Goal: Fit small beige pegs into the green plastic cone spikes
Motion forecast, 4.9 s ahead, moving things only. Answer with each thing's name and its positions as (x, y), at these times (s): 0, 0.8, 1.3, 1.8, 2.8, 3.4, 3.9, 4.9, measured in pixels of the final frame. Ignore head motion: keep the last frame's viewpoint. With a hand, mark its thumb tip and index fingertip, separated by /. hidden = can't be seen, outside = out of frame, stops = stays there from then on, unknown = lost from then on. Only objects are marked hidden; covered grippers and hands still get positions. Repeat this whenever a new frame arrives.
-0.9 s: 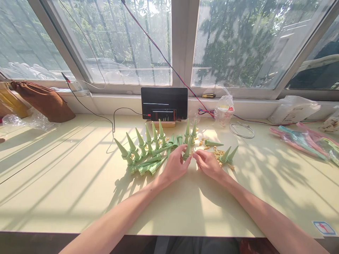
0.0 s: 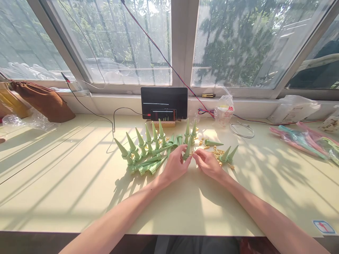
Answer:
left hand: (191, 157)/(188, 148) (191, 157)/(189, 149) (192, 158)/(190, 150) (192, 158)/(190, 150) (193, 158)/(191, 155) (195, 156)/(194, 156) (196, 159)/(196, 158) (196, 159)/(195, 159)
right hand: (193, 154)/(196, 161) (193, 154)/(195, 162) (194, 153)/(198, 166) (194, 152)/(200, 165) (194, 153)/(202, 167) (194, 154)/(198, 164) (192, 156)/(204, 166) (194, 154)/(202, 168)

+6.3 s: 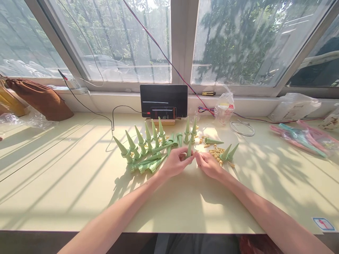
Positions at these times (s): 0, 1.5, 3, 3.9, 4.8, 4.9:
left hand: (196, 157)/(195, 157) (197, 156)/(195, 157) (196, 156)/(194, 159) (190, 146)/(195, 146) (190, 149)/(193, 153) (190, 149)/(193, 153)
right hand: (195, 152)/(202, 165) (194, 152)/(202, 163) (194, 151)/(203, 163) (191, 157)/(199, 166) (189, 163)/(190, 165) (190, 164)/(192, 166)

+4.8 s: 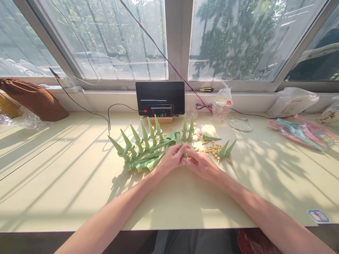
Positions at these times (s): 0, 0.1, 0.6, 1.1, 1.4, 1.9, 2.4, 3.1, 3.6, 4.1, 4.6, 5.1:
green plastic cone spike: (185, 153) (186, 153) (185, 154) (185, 154) (183, 155) (182, 149) (182, 150) (182, 151) (182, 150) (183, 149) (185, 155) (197, 143)
left hand: (188, 146)/(191, 150) (188, 147)/(191, 151) (188, 147)/(190, 151) (189, 147)/(190, 152) (187, 143)/(186, 150) (192, 155)/(191, 153) (193, 158)/(190, 157) (192, 158)/(189, 159) (191, 157)/(189, 158) (188, 153)/(186, 156) (189, 156)/(191, 159) (188, 156)/(189, 148)
right hand: (187, 161)/(188, 163) (187, 161)/(189, 164) (188, 163)/(192, 165) (187, 162)/(191, 164) (189, 154)/(191, 159) (190, 152)/(193, 159) (190, 154)/(196, 161) (189, 154)/(198, 162) (189, 153)/(197, 161) (193, 147)/(195, 153) (189, 153)/(189, 152) (201, 141)/(201, 141)

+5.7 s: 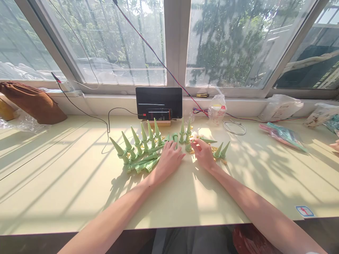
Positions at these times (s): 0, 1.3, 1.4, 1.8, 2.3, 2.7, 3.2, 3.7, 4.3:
green plastic cone spike: (157, 130) (157, 130) (157, 130) (157, 130) (157, 130) (157, 130) (160, 126) (162, 123) hidden
left hand: (184, 153)/(182, 152) (177, 138)/(176, 137) (176, 138)/(175, 136) (174, 141)/(174, 139) (175, 142)/(174, 141) (177, 145)/(175, 145) (167, 132)/(162, 128) (167, 133)/(167, 130) (168, 138)/(177, 129)
right hand: (192, 143)/(190, 144) (188, 147)/(194, 154) stops

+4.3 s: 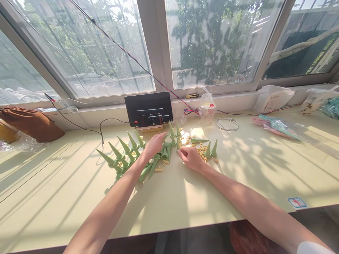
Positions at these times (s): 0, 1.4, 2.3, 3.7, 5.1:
left hand: (161, 143)/(169, 133) (160, 144)/(166, 139) (166, 139)/(163, 139) (168, 157)/(170, 155) (170, 159)/(170, 155)
right hand: (179, 152)/(186, 157) (179, 152)/(185, 158) (179, 153)/(186, 157) (179, 153)/(186, 158) (177, 163)/(177, 165)

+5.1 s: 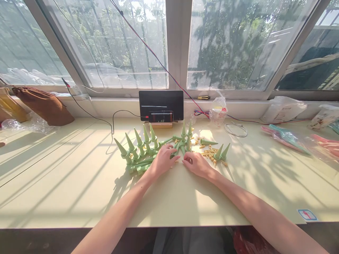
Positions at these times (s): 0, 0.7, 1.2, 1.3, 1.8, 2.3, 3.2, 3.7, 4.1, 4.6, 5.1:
green plastic cone spike: (183, 151) (183, 151) (183, 151) (183, 151) (184, 153) (180, 156) stops
left hand: (178, 156)/(178, 152) (180, 156)/(176, 154) (179, 156)/(173, 157) (179, 156)/(173, 157) (179, 154)/(176, 151) (176, 148)/(178, 143) (177, 147)/(177, 147) (177, 148)/(177, 149) (178, 148)/(178, 150) (181, 152)/(180, 154) (179, 149)/(177, 151)
right hand: (185, 161)/(185, 163) (187, 159)/(189, 163) (188, 161)/(191, 165) (188, 162)/(192, 166) (188, 161)/(191, 165) (183, 162)/(187, 167) (191, 150)/(191, 154) (192, 148)/(191, 140) (191, 148)/(189, 144) (191, 150)/(189, 147) (186, 145)/(184, 141)

